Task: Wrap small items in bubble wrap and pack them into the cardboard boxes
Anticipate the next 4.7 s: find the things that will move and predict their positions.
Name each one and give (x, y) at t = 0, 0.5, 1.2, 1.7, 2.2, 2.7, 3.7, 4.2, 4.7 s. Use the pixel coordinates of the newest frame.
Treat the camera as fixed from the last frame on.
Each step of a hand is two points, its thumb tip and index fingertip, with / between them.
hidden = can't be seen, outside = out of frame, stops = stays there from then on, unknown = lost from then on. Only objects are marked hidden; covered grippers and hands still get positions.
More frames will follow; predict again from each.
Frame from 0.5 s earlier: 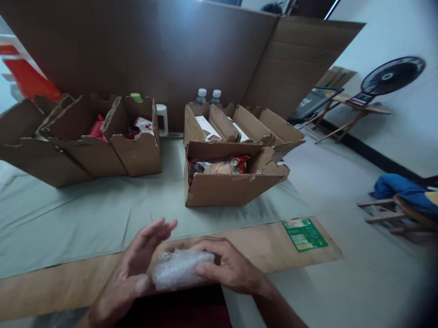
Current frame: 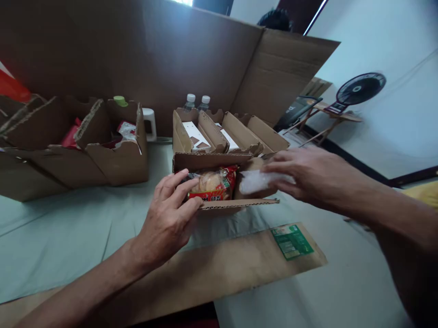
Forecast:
small bubble-wrapped bundle: (257, 182) (234, 193) (232, 197) (235, 193) (240, 190) (240, 190) (176, 190) (170, 179) (169, 157)
cardboard box with a bag of crackers: (222, 187) (222, 187) (222, 187) (222, 187) (222, 187) (220, 189) (145, 209) (144, 200) (158, 177)
left hand: (194, 204)/(202, 203) (194, 204)/(202, 203) (195, 203)/(203, 202) (194, 201)/(204, 201) (195, 201)/(206, 200) (193, 217)/(177, 182) (134, 282)/(100, 253) (169, 290)/(130, 253) (184, 267)/(174, 227)
right hand: (265, 176)/(260, 175) (244, 193)/(236, 196) (237, 200)/(227, 203) (238, 196)/(228, 195) (241, 185)/(233, 180) (247, 208)/(251, 193) (187, 211)/(199, 184) (180, 189)/(184, 167) (186, 190)/(179, 176)

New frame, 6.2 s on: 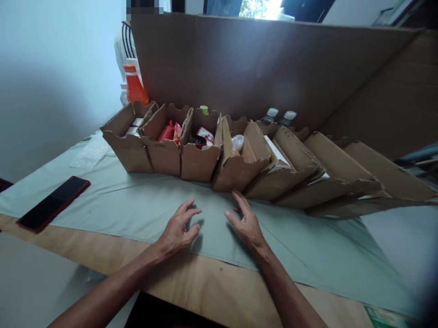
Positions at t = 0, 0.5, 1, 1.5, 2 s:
cardboard box with dark red and white packets: (202, 147) (199, 146) (201, 170) (241, 230) (248, 205)
left hand: (197, 223)/(202, 212) (184, 210)/(191, 200) (160, 194)/(151, 179) (178, 238)/(173, 203) (206, 226)/(201, 202)
right hand: (227, 209)/(230, 191) (205, 159)/(206, 138) (213, 194)/(207, 198) (276, 305)/(287, 259) (273, 242)/(272, 229)

